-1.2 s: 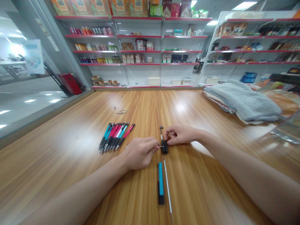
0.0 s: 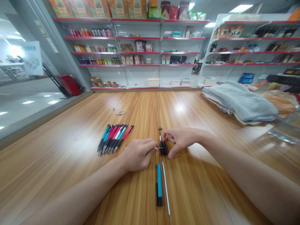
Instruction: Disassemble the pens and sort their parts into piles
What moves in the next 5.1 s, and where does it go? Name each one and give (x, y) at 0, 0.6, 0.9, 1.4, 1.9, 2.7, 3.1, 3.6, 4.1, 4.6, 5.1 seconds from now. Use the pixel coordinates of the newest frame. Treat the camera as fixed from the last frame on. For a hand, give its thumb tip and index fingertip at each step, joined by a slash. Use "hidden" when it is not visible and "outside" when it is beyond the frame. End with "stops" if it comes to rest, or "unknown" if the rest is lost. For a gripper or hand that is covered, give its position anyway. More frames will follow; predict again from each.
white ink refill: (158, 148) (158, 148) (157, 148) (157, 148) (157, 148) (158, 148) (158, 148) (157, 145) (154, 140) stops
left hand: (154, 151)/(157, 152) (155, 151)/(158, 151) (155, 150)/(158, 152) (155, 150)/(158, 152) (155, 150)/(157, 152) (155, 150)/(158, 152) (155, 150)/(158, 151) (155, 147)/(152, 151) (151, 144)/(151, 147) (151, 143)/(153, 146) (152, 143)/(153, 145)
right hand: (173, 158)/(165, 142) (169, 157)/(164, 142) (171, 153)/(166, 142) (169, 146)/(166, 143) (169, 146)/(166, 143) (169, 147)/(164, 142) (169, 148)/(164, 143) (164, 147)/(165, 142) (162, 136)/(164, 137) (165, 133)/(167, 133) (166, 136)/(166, 136)

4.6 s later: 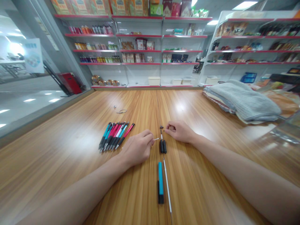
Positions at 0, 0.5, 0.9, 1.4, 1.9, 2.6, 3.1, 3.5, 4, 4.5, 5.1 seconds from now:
left hand: (153, 141)/(154, 144) (153, 141)/(155, 144) (153, 141)/(154, 144) (154, 141)/(155, 144) (153, 142)/(154, 144) (152, 141)/(156, 141) (152, 141)/(154, 143) (153, 141)/(154, 144) (153, 141)/(158, 140) (154, 141)/(156, 143) (154, 142)/(155, 144)
right hand: (167, 131)/(168, 131) (167, 134)/(167, 134) (166, 134)/(167, 134) (166, 134)/(163, 131) (165, 133)/(161, 132) (165, 133)/(165, 133) (164, 133)/(164, 133) stops

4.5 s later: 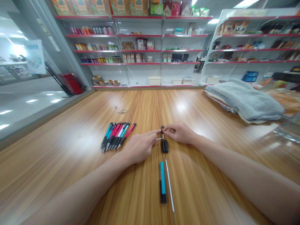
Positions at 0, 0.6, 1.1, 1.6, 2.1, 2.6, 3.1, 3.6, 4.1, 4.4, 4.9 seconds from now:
white ink refill: (158, 139) (159, 139) (158, 139) (158, 139) (159, 139) (158, 136) (161, 127) (183, 158) (181, 166) (183, 170) (180, 177)
right hand: (166, 132)/(165, 132) (166, 132)/(164, 132) (166, 132)/(164, 131) (167, 131)/(164, 131) (169, 131)/(166, 132) (162, 136)/(162, 137) (170, 118)/(171, 123) (176, 144)/(183, 145) (179, 161)/(185, 163) (180, 162)/(190, 160) (180, 179)/(191, 171)

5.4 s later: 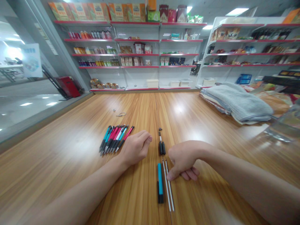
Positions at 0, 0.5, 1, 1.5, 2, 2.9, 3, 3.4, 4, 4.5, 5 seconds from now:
left hand: (151, 139)/(149, 143) (151, 139)/(150, 143) (151, 139)/(149, 144) (150, 139)/(149, 144) (151, 138)/(149, 144) (151, 139)/(149, 144) (151, 139)/(149, 144) (151, 139)/(149, 144) (151, 139)/(149, 143) (151, 139)/(149, 144) (143, 132)/(147, 129)
right hand: (168, 184)/(189, 181) (168, 185)/(188, 181) (167, 181)/(188, 181) (169, 168)/(167, 166) (169, 171)/(163, 169) (170, 174)/(165, 173) (170, 174)/(165, 174) (170, 174)/(165, 175) (170, 174)/(165, 175) (170, 171)/(164, 170) (162, 136)/(158, 135)

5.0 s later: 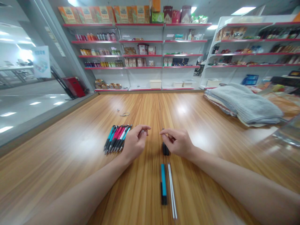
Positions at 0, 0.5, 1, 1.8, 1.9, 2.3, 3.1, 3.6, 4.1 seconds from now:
white pen barrel: (142, 133) (153, 131) (159, 131) hidden hidden hidden (168, 140) (176, 131) (175, 133)
silver pen tip: hidden hidden hidden (156, 134) hidden hidden hidden hidden (169, 138)
left hand: (146, 132)/(150, 129) (146, 128)/(147, 123) (155, 134)/(157, 133) (156, 136)/(157, 138) (157, 138)/(158, 141) (158, 140)/(156, 143) (158, 140)/(159, 143) (155, 138)/(158, 137) (154, 138)/(158, 139)
right hand: (165, 137)/(161, 135) (160, 140)/(159, 130) (164, 130)/(163, 129) (170, 132)/(164, 132) (164, 137)/(157, 136) (162, 141)/(157, 140) (163, 140)/(160, 140) (171, 134)/(169, 135) (171, 136)/(167, 137)

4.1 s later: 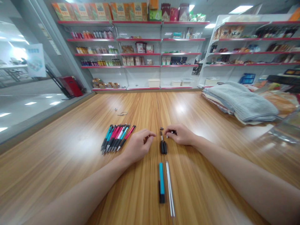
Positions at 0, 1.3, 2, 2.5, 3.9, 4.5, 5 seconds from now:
white pen barrel: (173, 132) (173, 134) (172, 134) (172, 134) (178, 134) (163, 135) (153, 146)
left hand: (153, 137)/(156, 137) (154, 140)/(158, 139) (153, 140)/(158, 139) (154, 140)/(158, 139) (155, 140)/(158, 138) (158, 143)/(161, 138) (147, 134)/(148, 136)
right hand: (169, 134)/(165, 135) (168, 138)/(167, 138) (166, 137)/(166, 137) (167, 138)/(167, 138) (176, 114)/(174, 124) (165, 127)/(166, 128) (167, 128)/(169, 133)

